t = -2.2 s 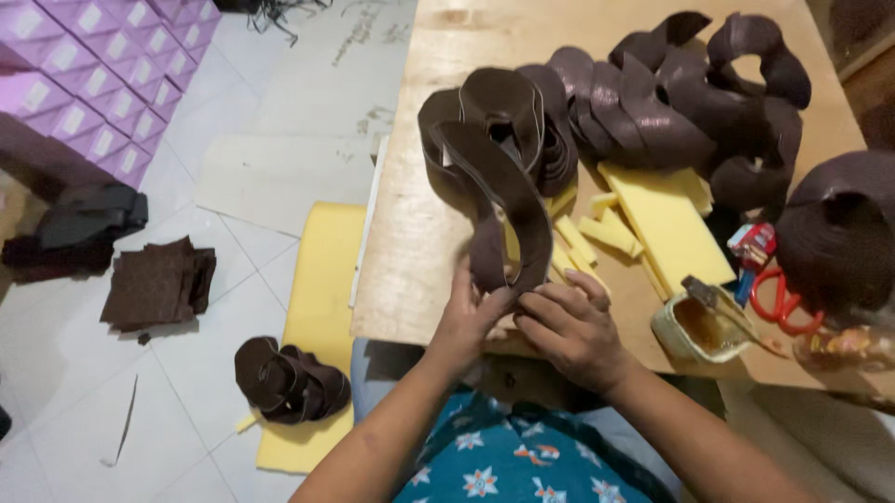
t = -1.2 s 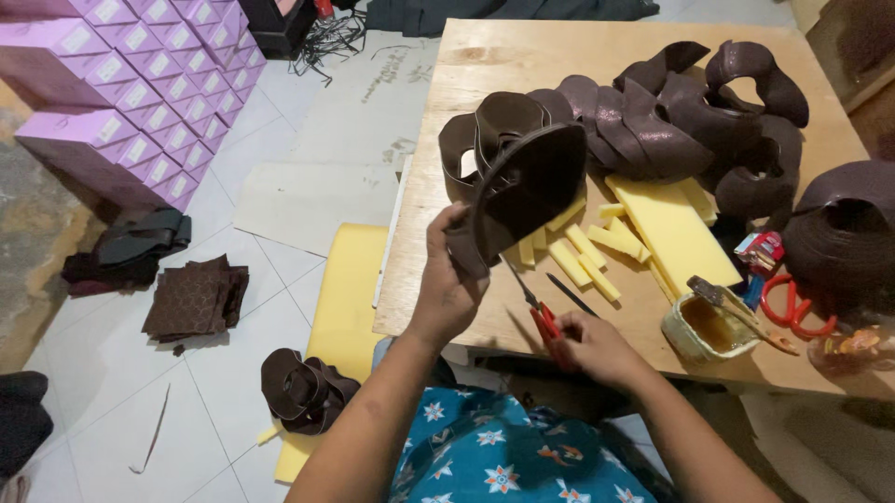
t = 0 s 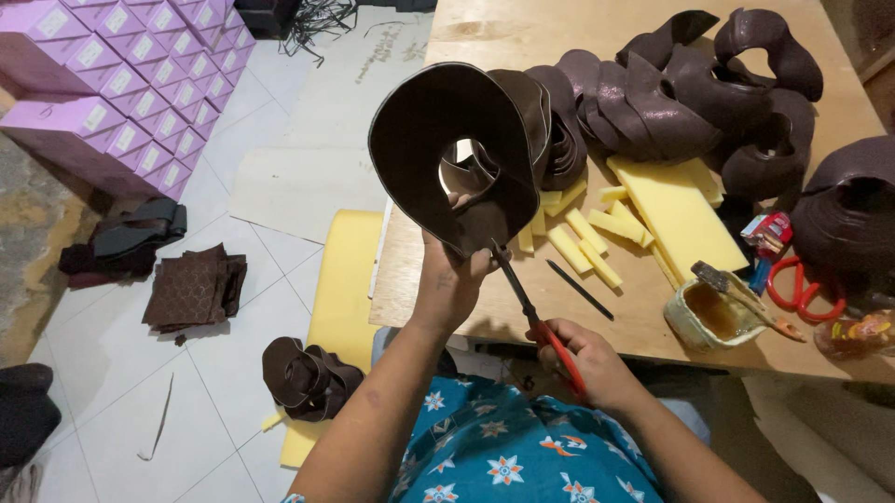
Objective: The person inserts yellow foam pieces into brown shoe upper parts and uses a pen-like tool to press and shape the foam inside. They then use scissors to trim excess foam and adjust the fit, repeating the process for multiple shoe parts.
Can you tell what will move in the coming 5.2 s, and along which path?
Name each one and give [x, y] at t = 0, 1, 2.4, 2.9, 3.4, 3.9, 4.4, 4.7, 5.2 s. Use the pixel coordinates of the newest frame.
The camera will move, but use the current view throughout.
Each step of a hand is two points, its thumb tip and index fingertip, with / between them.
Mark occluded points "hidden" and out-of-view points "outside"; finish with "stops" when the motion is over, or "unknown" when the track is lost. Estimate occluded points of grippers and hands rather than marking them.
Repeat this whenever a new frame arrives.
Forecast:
brown leather shoe upper: [454, 156] [387, 199] [453, 269] [457, 300] [472, 302] [449, 303] stops
yellow foam strip: [569, 249] [569, 249] [569, 249] [569, 249] [569, 249] [569, 249] [569, 249] [569, 249] [518, 280]
left hand: [486, 253]/[459, 201] [457, 265]/[434, 243] [531, 294]/[520, 285] [527, 293]/[529, 302] [513, 306]/[506, 301] [508, 306]/[496, 286] [498, 299]/[491, 262] [501, 299]/[493, 266] [508, 296]/[494, 266]
right hand: [542, 354]/[529, 339] [546, 340]/[561, 319] [544, 302]/[551, 300] [555, 291]/[559, 291] [565, 270]/[571, 266] [517, 291]/[523, 272] [587, 230]/[596, 229] [595, 234]/[604, 223] [525, 287]/[535, 276]

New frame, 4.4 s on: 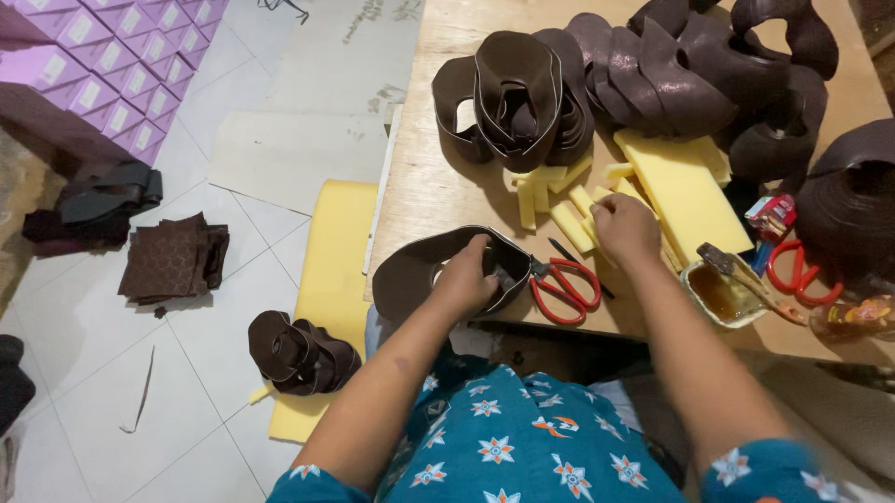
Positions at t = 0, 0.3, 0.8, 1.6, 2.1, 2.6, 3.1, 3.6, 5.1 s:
brown leather shoe upper: [441, 274] [443, 272] [441, 275] [449, 277] [448, 288] [453, 287] [457, 292] [451, 287] [448, 293]
yellow foam strip: [572, 228] [572, 228] [520, 259] [528, 261] [524, 267] [521, 263] [519, 267] [520, 254] [518, 269]
left hand: [495, 277]/[488, 238] [498, 277]/[490, 242] [505, 274]/[491, 243] [517, 276]/[499, 253] [514, 278]/[504, 280] [524, 278]/[509, 285] [509, 262]/[503, 265] [509, 272]/[501, 259] [509, 278]/[491, 282]
right hand: [587, 208]/[596, 207] [594, 212]/[603, 201] [524, 265]/[533, 254] [524, 261]/[539, 261] [523, 266]/[541, 265] [528, 278]/[539, 265] [526, 277]/[538, 270] [524, 268]/[531, 248] [525, 287]/[541, 285]

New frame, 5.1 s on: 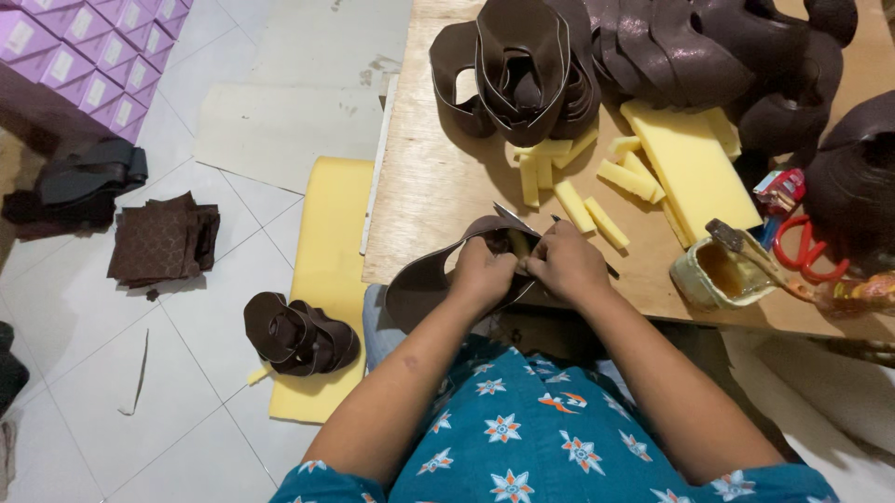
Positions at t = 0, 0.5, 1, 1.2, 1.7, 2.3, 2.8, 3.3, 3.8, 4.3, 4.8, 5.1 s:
brown leather shoe upper: [447, 272] [449, 268] [444, 266] [442, 267] [446, 272] [445, 278] [443, 283] [444, 286] [445, 287] [446, 281] [495, 287] [563, 328]
left hand: [509, 257]/[491, 261] [505, 254]/[506, 261] [511, 241]/[501, 235] [502, 236]/[488, 239] [495, 234]/[501, 239] [502, 236]/[493, 251] [511, 245]/[509, 251] [504, 256]/[509, 249] [506, 264]/[510, 250] [509, 266]/[512, 246] [470, 195]/[481, 175] [478, 201]/[481, 183]
right hand: [526, 266]/[541, 264] [514, 271]/[520, 261] [513, 264]/[508, 236] [514, 263]/[510, 232] [514, 260]/[515, 242] [521, 246]/[539, 224] [520, 249]/[531, 232] [529, 257]/[529, 235] [531, 255]/[524, 237] [523, 244]/[527, 222] [547, 234]/[543, 214] [557, 249]/[541, 228]

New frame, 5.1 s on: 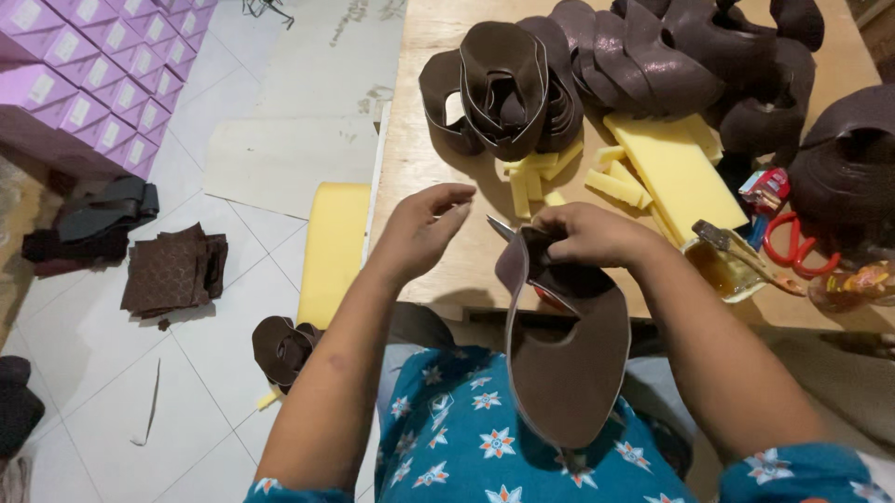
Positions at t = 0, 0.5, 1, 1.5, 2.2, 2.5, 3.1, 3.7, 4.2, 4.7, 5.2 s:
brown leather shoe upper: [564, 335] [544, 331] [543, 329] [542, 337] [546, 331] [545, 332] [544, 329] [544, 331] stops
thin black pen-like tool: [585, 257] [585, 257] [585, 257] [585, 257] [557, 234] [550, 230] [546, 228] [538, 224] [539, 250] [541, 256] [509, 256]
left hand: [471, 216]/[474, 198] [477, 273]/[486, 249] [497, 286]/[492, 255] [489, 275]/[492, 264] [493, 279]/[494, 265] [494, 282]/[494, 265] [498, 282]/[501, 267] [493, 280]/[500, 265] [492, 283]/[498, 267] [490, 287]/[500, 267] [494, 288]/[506, 266]
right hand: [552, 258]/[536, 238] [545, 283]/[548, 251] [543, 272]/[516, 249] [531, 294]/[524, 282] [573, 251]/[567, 244] [557, 239]/[560, 235] [557, 208]/[564, 188] [532, 245]/[531, 223] [531, 276]/[527, 265] [557, 292]/[546, 277] [546, 301]/[536, 285]

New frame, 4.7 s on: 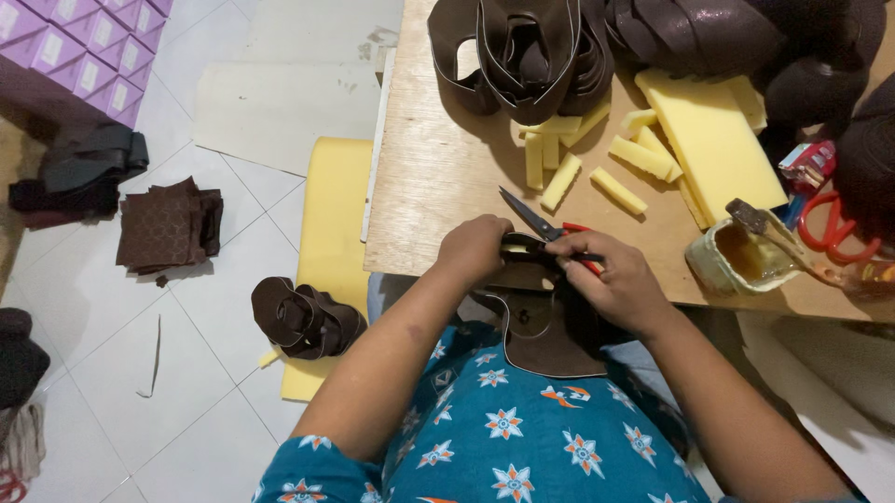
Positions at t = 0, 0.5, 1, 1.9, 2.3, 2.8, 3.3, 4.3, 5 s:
brown leather shoe upper: [548, 310] [548, 313] [549, 314] [542, 307] [546, 308] [544, 309] [544, 306] [540, 292] [545, 289]
thin black pen-like tool: [573, 254] [538, 250] [546, 252] [596, 227] [595, 227] [592, 228] [592, 225] [583, 230] [574, 204]
left hand: [498, 258]/[508, 237] [501, 260]/[515, 237] [502, 258]/[511, 237] [503, 235]/[502, 231] [503, 245]/[505, 230] [506, 255]/[504, 234] [499, 246]/[502, 231] [504, 247]/[506, 233] [508, 250]/[516, 233]
right hand: [570, 269]/[558, 252] [557, 277]/[547, 261] [552, 288]/[539, 270] [539, 257]/[532, 241] [539, 263]/[526, 253] [529, 260]/[518, 253] [528, 249]/[524, 244] [541, 257]/[537, 231] [572, 194]/[573, 199]

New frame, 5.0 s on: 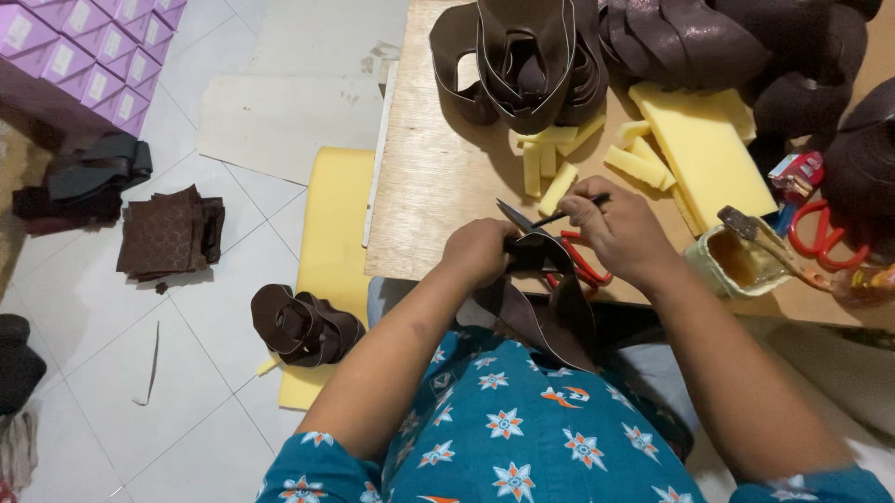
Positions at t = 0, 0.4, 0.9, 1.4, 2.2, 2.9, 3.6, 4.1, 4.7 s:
thin black pen-like tool: [571, 211] [565, 219] [617, 196] [625, 223] [637, 262] [637, 262] [637, 262] [637, 262] [600, 239]
left hand: [506, 257]/[514, 240] [507, 260]/[519, 239] [510, 258]/[514, 241] [506, 260]/[505, 245] [504, 258]/[506, 244] [523, 224]/[529, 210] [488, 240]/[494, 235] [493, 242]/[500, 235] [493, 250]/[507, 223]
right hand: [568, 201]/[570, 206] [547, 217]/[557, 220] [617, 158]/[608, 182] [575, 210]/[587, 199] [537, 258]/[534, 241] [553, 227]/[550, 213] [540, 248]/[531, 218] [533, 252]/[524, 244] [612, 255]/[616, 239]

